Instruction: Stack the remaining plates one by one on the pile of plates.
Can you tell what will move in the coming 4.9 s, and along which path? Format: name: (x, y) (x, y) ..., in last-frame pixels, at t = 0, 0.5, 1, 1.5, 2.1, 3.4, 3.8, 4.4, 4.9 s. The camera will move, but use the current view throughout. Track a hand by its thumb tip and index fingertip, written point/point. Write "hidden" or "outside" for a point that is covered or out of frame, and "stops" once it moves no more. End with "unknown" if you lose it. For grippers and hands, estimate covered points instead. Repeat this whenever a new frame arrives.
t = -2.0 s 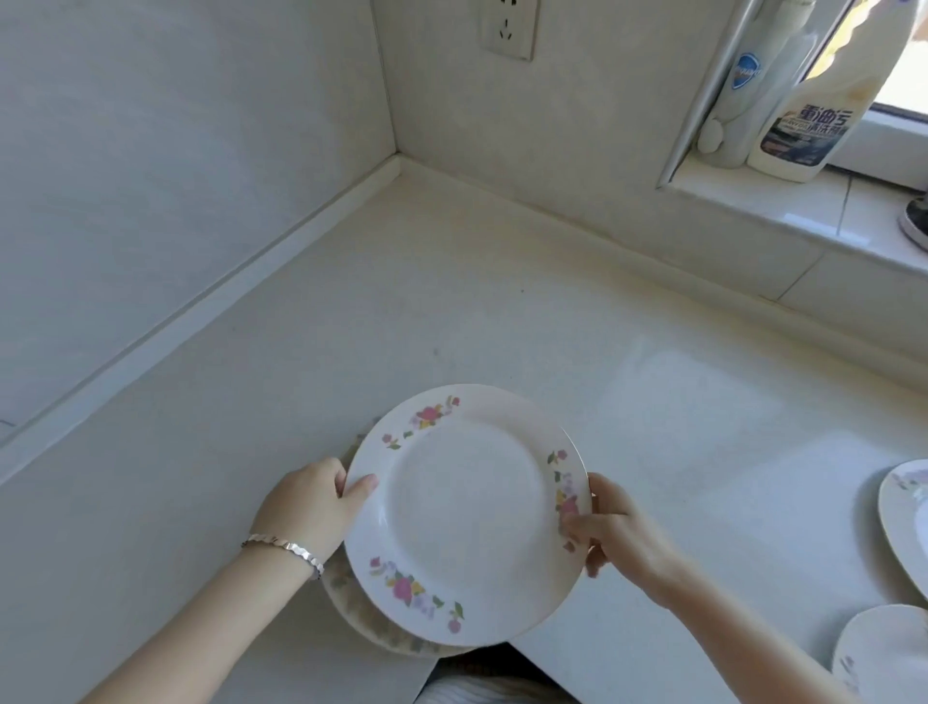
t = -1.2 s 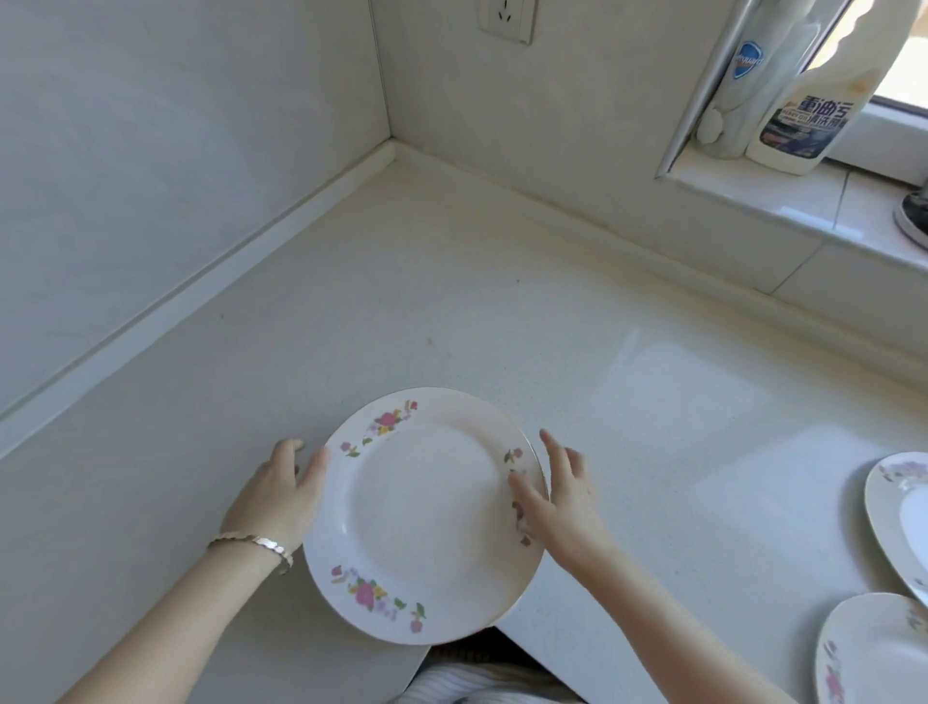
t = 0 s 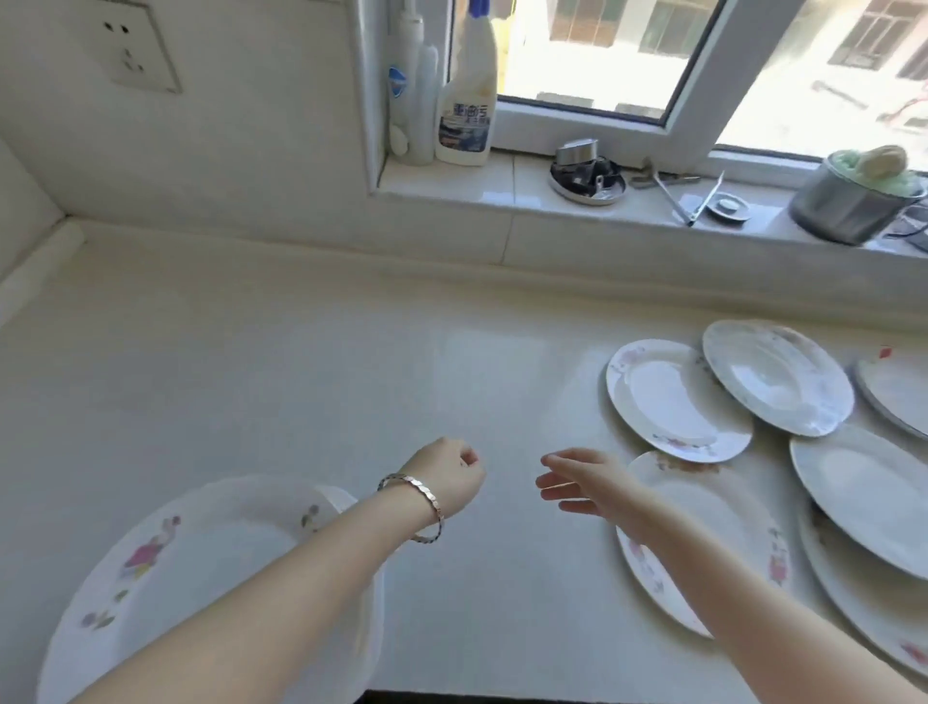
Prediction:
white plate with pink and orange flowers: (710, 534) (710, 534) (713, 543) (676, 568) (586, 497) (208, 623) (227, 629) outside hidden
white plate with blue patterned rim: (777, 376) (777, 376) (780, 373) (765, 380) (683, 359) (404, 408) (373, 438) (251, 602) (227, 627)
left hand: (476, 462)/(480, 479) (626, 505)/(633, 504) (623, 510)/(634, 506) (584, 540)/(596, 536) (489, 495)/(505, 493) (50, 656)/(14, 688) (93, 621)/(47, 683) (44, 623)/(77, 590) (57, 633)/(73, 590)
right hand: (544, 460)/(537, 466) (771, 433)/(753, 438) (776, 403)/(771, 398) (789, 435)/(802, 418) (727, 424)/(732, 401) (476, 459)/(463, 437) (456, 480)/(442, 455) (361, 574)/(349, 561) (302, 491)/(315, 451)

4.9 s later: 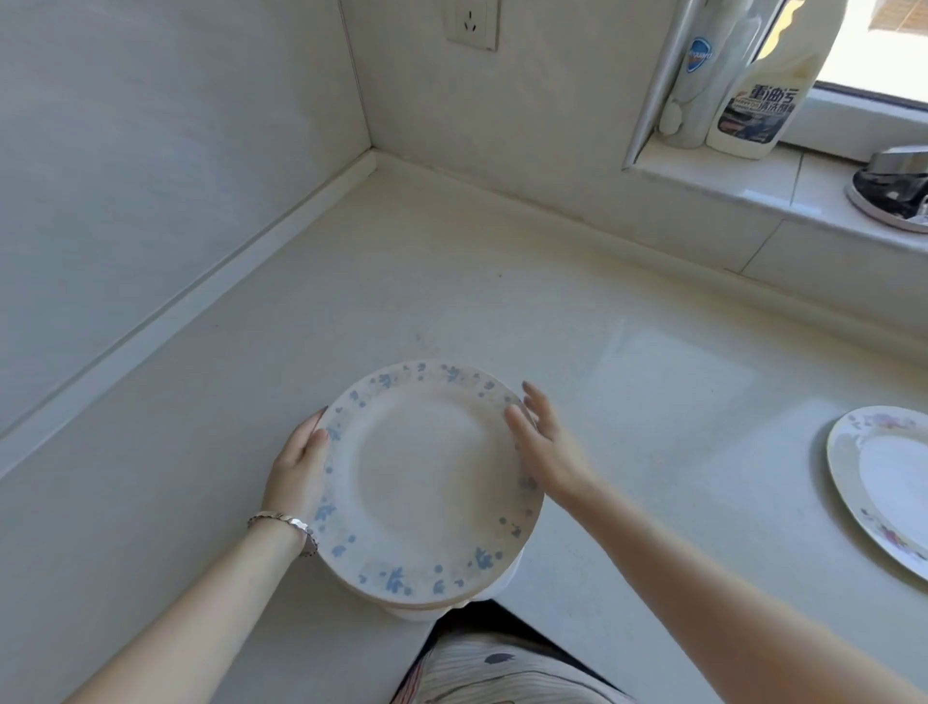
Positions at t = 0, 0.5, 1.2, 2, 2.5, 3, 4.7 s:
white plate with pink flowers: (895, 491) (895, 491) outside (595, 450) (449, 489) (432, 482) (425, 471)
left hand: (323, 431)/(333, 409) (454, 399)/(444, 373) (537, 400)/(536, 417) (426, 371)/(392, 402) (345, 422)/(316, 452) (332, 412)/(312, 418) (324, 419)/(332, 412)
right hand: (502, 407)/(514, 382) (620, 436)/(603, 440) (875, 493)/(875, 488) (603, 479)/(599, 469) (519, 458)/(531, 440) (508, 453)/(529, 430) (513, 416)/(494, 426)

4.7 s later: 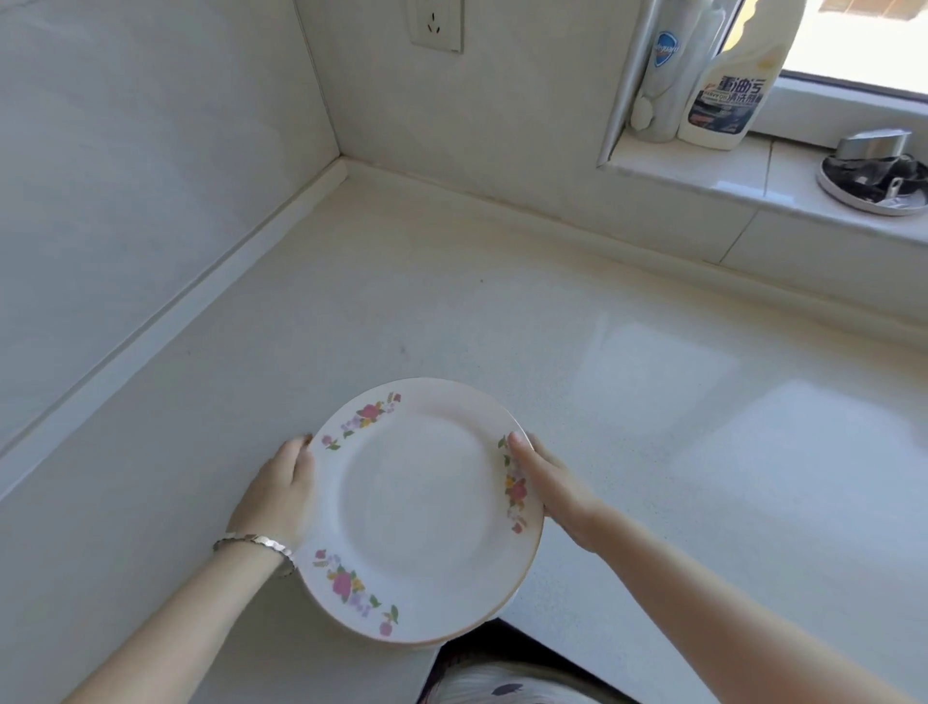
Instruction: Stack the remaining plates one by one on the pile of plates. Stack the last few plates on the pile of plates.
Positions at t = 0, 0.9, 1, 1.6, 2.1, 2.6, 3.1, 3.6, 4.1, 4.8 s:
white plate with pink flowers: (419, 509) hidden hidden hidden hidden hidden (727, 520) (727, 520) hidden hidden
white plate with pale blue patterned rim: outside outside outside outside outside outside outside hidden hidden (589, 378)
white plate with red-orange flowers: hidden outside outside outside outside outside outside (524, 464) (414, 484) (430, 492)
left hand: (309, 449)/(318, 439) outside outside outside outside outside (847, 412)/(841, 447) (369, 366)/(387, 387) (350, 384)/(318, 420) (333, 423)/(335, 395)
right hand: (506, 431)/(487, 441) outside outside outside outside outside outside unknown

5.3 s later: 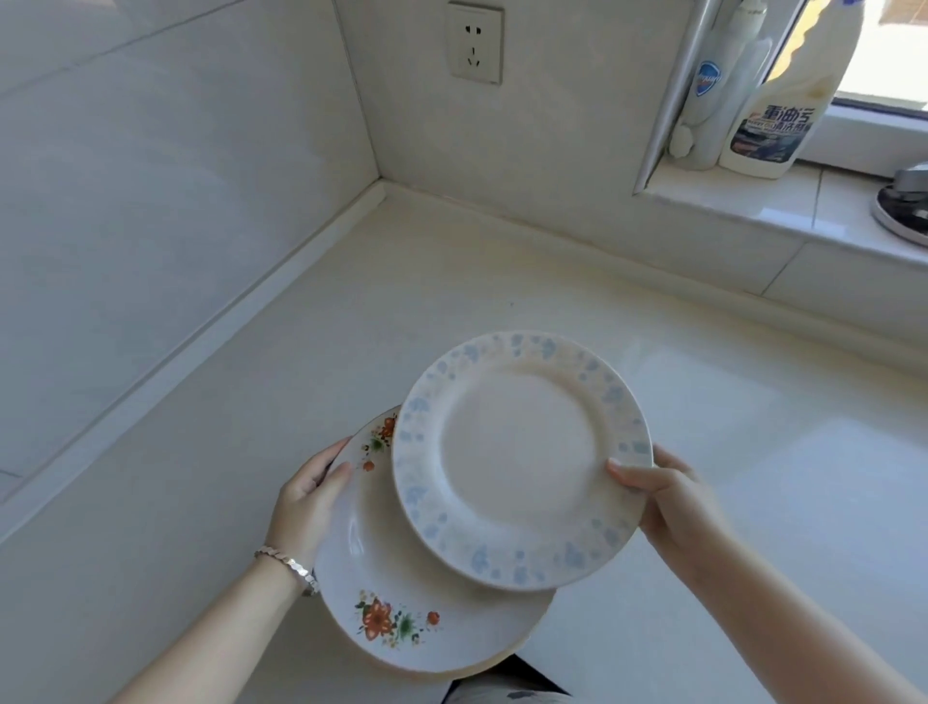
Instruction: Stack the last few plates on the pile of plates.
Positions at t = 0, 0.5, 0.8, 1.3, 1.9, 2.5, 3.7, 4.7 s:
white plate with pale blue patterned rim: (522, 460) (491, 497) (446, 524) (437, 533) (437, 560) stops
gold-rimmed plate with pink flowers: outside outside outside outside outside outside outside (623, 441)
small blue-rimmed tulip plate: outside outside outside outside outside outside outside (896, 399)
left hand: (349, 467)/(356, 438) (334, 456)/(348, 429) (323, 443)/(343, 425) (299, 476)/(368, 496) (422, 391)/(427, 391) outside outside (466, 447)/(482, 443)
right hand: (603, 473)/(594, 444) (573, 480)/(566, 462) (529, 515)/(531, 465) (544, 426)/(492, 456) (569, 448)/(560, 463) outside outside (860, 481)/(853, 460)

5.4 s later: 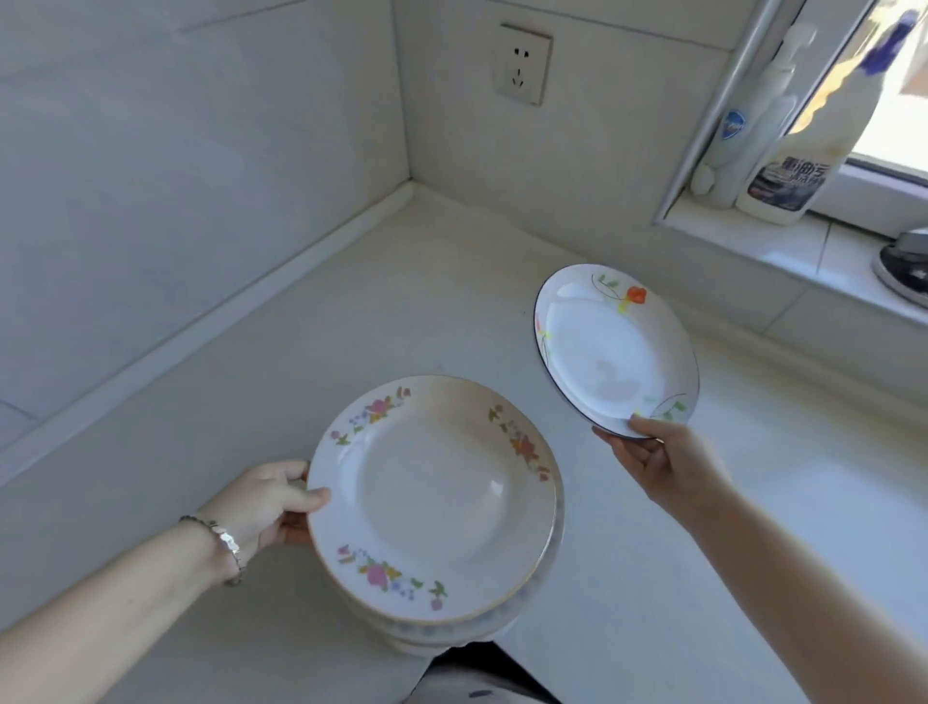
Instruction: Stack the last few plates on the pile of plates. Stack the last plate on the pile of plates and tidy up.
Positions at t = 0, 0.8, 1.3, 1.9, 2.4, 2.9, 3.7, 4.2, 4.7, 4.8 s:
gold-rimmed plate with pink flowers: (432, 498) (441, 506) (440, 609) stops
small blue-rimmed tulip plate: (616, 353) (608, 395) (452, 461) (438, 489) (440, 501) stops
left hand: (327, 503)/(344, 490) (348, 470)/(351, 443) (343, 465)/(341, 437) (342, 471)/(342, 434) (330, 442)/(363, 416) (560, 398)/(561, 409) outside outside outside outside
right hand: (620, 420)/(616, 408) (624, 457)/(616, 439) (528, 488)/(522, 486) (518, 501)/(566, 533) (552, 438)/(501, 466) (607, 447)/(585, 486) outside outside outside outside

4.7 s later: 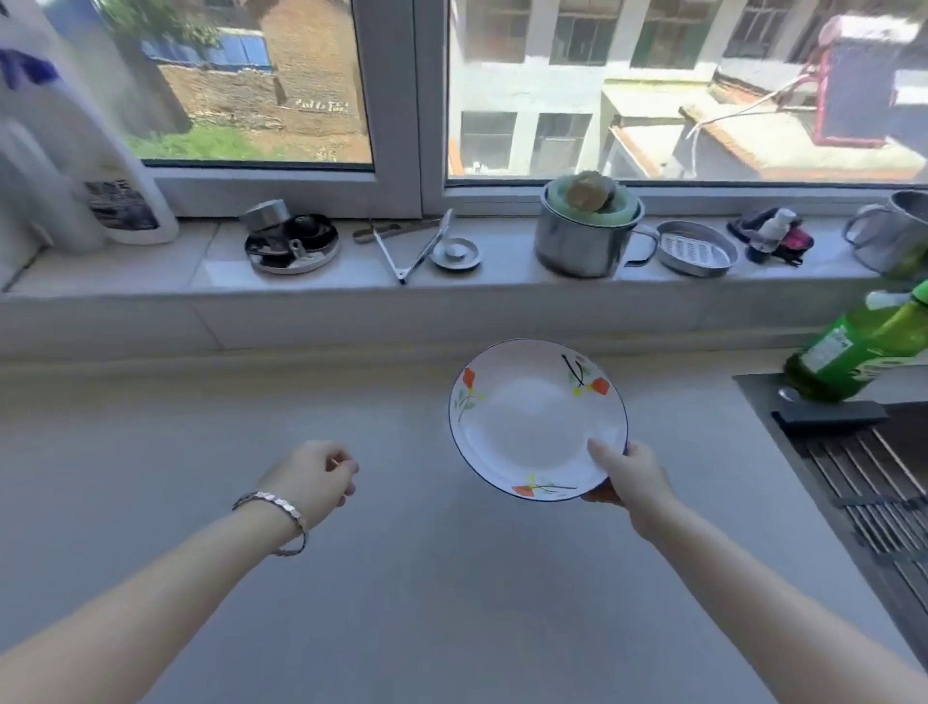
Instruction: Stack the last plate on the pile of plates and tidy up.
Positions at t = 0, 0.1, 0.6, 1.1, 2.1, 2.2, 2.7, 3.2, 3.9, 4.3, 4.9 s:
small blue-rimmed tulip plate with dark stems: (538, 421) (452, 428) outside outside outside outside outside outside outside outside outside
left hand: (348, 462)/(354, 480) (256, 468)/(261, 492) outside outside outside outside outside outside outside outside outside
right hand: (589, 444)/(578, 449) (509, 439)/(500, 449) outside outside outside outside outside outside outside outside outside

